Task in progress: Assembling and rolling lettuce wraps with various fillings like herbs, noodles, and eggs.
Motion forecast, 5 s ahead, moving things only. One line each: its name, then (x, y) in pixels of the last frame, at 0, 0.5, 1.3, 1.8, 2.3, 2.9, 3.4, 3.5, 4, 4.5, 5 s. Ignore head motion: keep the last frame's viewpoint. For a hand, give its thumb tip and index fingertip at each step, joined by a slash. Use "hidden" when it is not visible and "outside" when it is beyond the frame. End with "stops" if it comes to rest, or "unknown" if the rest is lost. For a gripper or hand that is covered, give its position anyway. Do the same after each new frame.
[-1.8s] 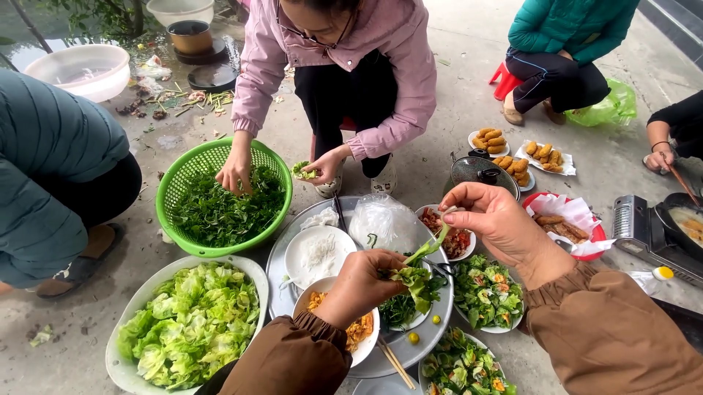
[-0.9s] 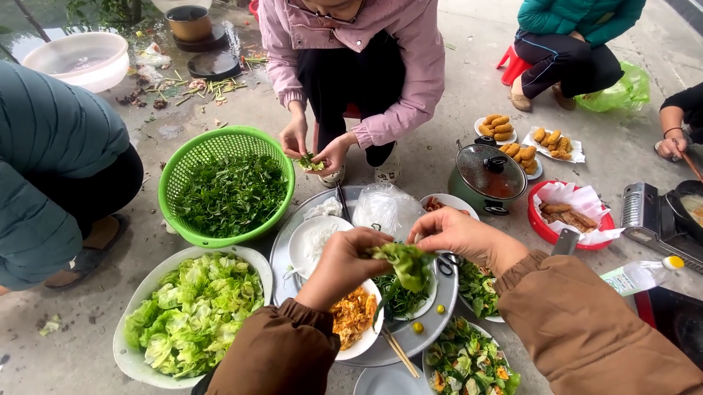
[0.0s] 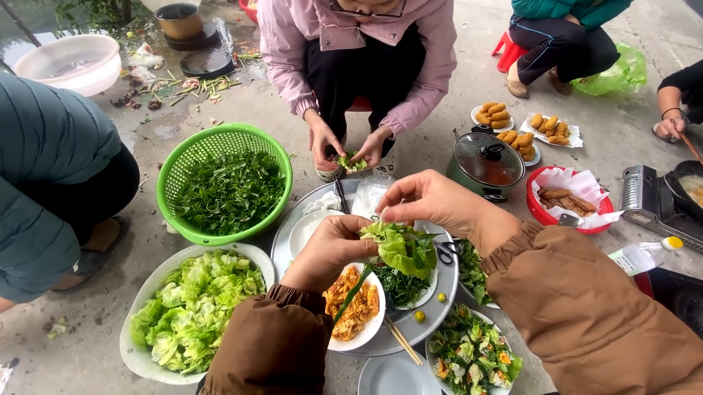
lettuce wrap with fillings: (402, 247) (400, 246) (405, 259) (399, 256) (402, 263) (408, 240) (397, 236) (410, 249) (436, 258) (425, 257) (461, 284)
blanched green onion strand: (353, 293) hidden hidden (356, 282) hidden hidden hidden hidden hidden hidden (435, 271)
left hand: (389, 250)/(386, 234) (384, 247)/(384, 233) (401, 274)/(406, 229) (395, 265)/(391, 220) (400, 258)/(397, 234) (394, 241)/(394, 230) (393, 239)/(390, 229) (406, 254)/(406, 244) (421, 260)/(413, 248) (414, 267)/(413, 260) (439, 278)/(431, 263)
right hand: (380, 220)/(379, 209) (393, 269)/(378, 246) (410, 227)/(405, 216) (397, 237)/(387, 230) (396, 237)/(393, 239) (382, 273)/(385, 233) (405, 304)/(411, 310) (410, 283)/(408, 285) (421, 265)/(427, 245) (445, 285)/(435, 305) (439, 247)/(435, 248)

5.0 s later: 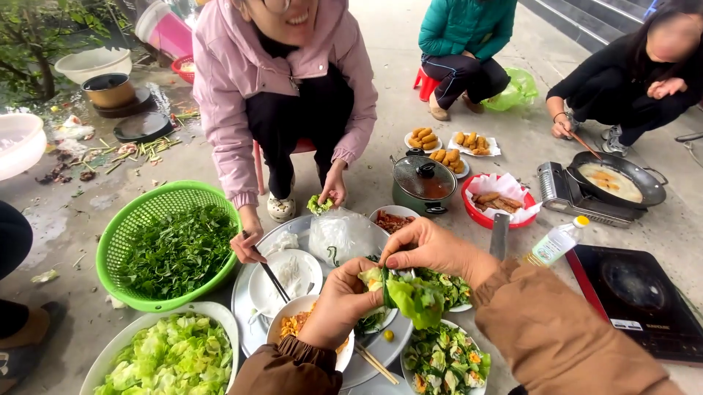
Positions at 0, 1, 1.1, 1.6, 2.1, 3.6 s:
lettuce wrap with fillings: (409, 294) (386, 266) (388, 264) (410, 256) (427, 262) (425, 341)
blanched green onion strand: (386, 287) (387, 272) (390, 269) (411, 259) (424, 264) hidden
left hand: (389, 293)/(380, 281) (385, 274)/(376, 267) (386, 272)/(379, 267) (411, 265)/(402, 259) (419, 276)/(414, 268) (425, 388)/(422, 352)
right hand: (385, 266)/(382, 267) (402, 270)/(393, 269) (401, 269)/(403, 264) (424, 259)/(420, 259) (424, 268)/(434, 274) (537, 317)/(540, 304)

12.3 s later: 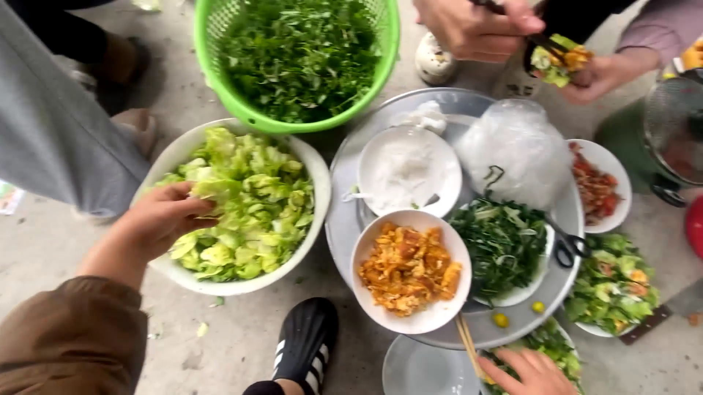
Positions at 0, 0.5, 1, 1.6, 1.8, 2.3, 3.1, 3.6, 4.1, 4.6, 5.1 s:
cupped lettuce leaf: (218, 197) (240, 199) (254, 199) (230, 197) (223, 204) (218, 200) (223, 198) (221, 193) (224, 187) (215, 189) (282, 179)
pair of light wooden chopsticks: (470, 349) (470, 349) (471, 311) (284, 105) (277, 69) (277, 57) (284, 74) (278, 67) (257, 153) (266, 140) (454, 174)
pinch of green herbs: hidden hidden hidden hidden hidden hidden (272, 88) (258, 73) (237, 186) (234, 191) (296, 185)
left hand: (213, 207)/(219, 194) (238, 205)/(238, 197) (252, 208)/(251, 198) (231, 210)/(229, 203) (224, 214)/(224, 202) (218, 210)/(219, 197) (220, 202)/(224, 194) (213, 184)/(228, 185) (221, 183)/(235, 183) (216, 191)/(218, 189) (283, 187)/(279, 181)

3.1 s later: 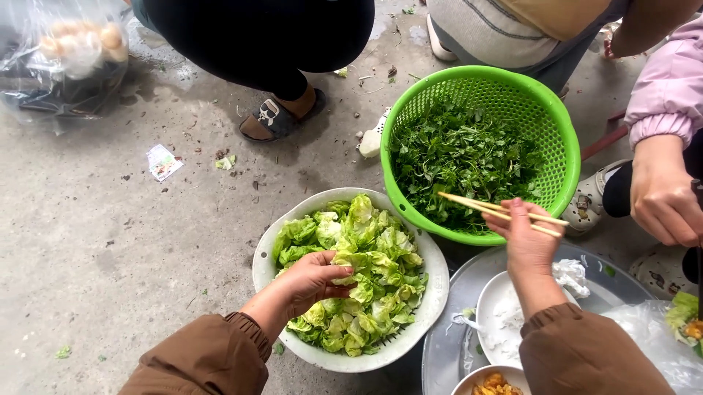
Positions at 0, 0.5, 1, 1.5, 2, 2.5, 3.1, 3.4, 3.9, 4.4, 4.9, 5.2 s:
cupped lettuce leaf: (354, 268) (361, 267) (371, 265) (354, 258) (421, 280) (458, 304) (489, 322) (501, 334) (501, 336) (493, 341) stops
pair of light wooden chopsticks: (503, 213) (538, 227) (472, 286) (545, 316) outside outside outside outside outside outside outside outside
pinch of green herbs: (437, 189) (443, 180) (379, 267) (359, 260) (420, 285) (450, 305) (485, 326) (500, 340) (501, 344) (487, 351) stops
pinch of white rice noodles: hidden hidden hidden hidden (557, 338) (548, 320) (611, 321) (518, 326) (507, 339) (482, 332) stops
left hand: (352, 271)/(354, 262) (360, 256)/(367, 261) (374, 263)/(380, 264) (357, 262)/(354, 257) (422, 291)/(415, 280) (460, 306)/(455, 294) (486, 330)/(489, 320) (499, 343)/(500, 326) (503, 344)/(495, 333) (499, 352)/(490, 336) stops
right hand: (516, 197)/(503, 203) (557, 213)/(543, 217) (486, 267)/(469, 268) (552, 299)/(542, 290) outside (665, 385)/(646, 381) outside outside outside outside outside outside

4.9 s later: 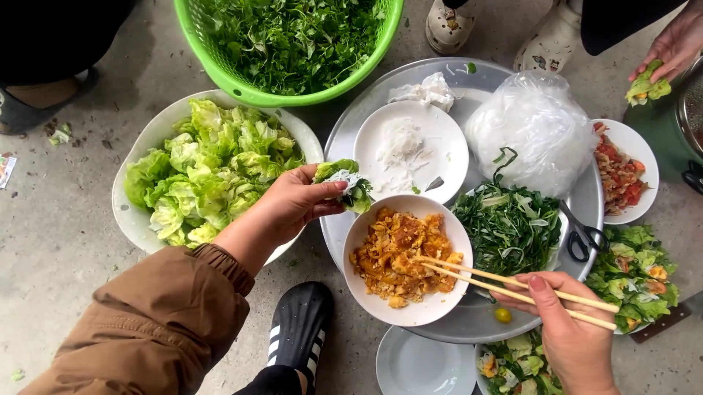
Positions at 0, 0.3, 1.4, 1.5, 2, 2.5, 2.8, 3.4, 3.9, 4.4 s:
cupped lettuce leaf: (343, 182) (340, 182) (337, 183) (337, 182) (332, 183) (330, 183) (331, 183) (381, 255) (392, 285) (400, 256)
pair of light wooden chopsticks: (516, 291) (519, 305) (540, 295) (528, 287) (551, 286) (570, 304) (591, 306) (522, 289) (503, 286) (546, 291)
pinch of green herbs: (356, 193) (353, 193) (349, 195) (350, 195) (346, 195) (343, 195) (345, 195) (380, 274) (385, 299) (403, 275)
pinch of white rice noodles: (346, 180) (343, 180) (341, 182) (341, 181) (337, 180) (335, 180) (336, 180) (384, 260) (394, 289) (404, 257)
piece of fried egg: (451, 267) (451, 267) (451, 267) (451, 267) (451, 267) (455, 274) (459, 265) (418, 252) (419, 247) (448, 236)
left hand: (344, 186)/(340, 177) (341, 187)/(338, 176) (338, 187)/(333, 178) (338, 187)/(333, 178) (335, 187)/(333, 179) (332, 187)/(327, 178) (331, 187)/(328, 179) (378, 260)/(391, 246) (393, 295)/(384, 284) (400, 263)/(404, 252)
right hand: (531, 278)/(517, 280) (526, 298)/(518, 289) (552, 284)/(539, 282) (543, 276)/(530, 276) (563, 273)/(549, 277) (577, 283)/(563, 287) (621, 284)/(602, 290) (543, 281)/(529, 280) (538, 283)/(522, 286) (594, 289)/(570, 290)

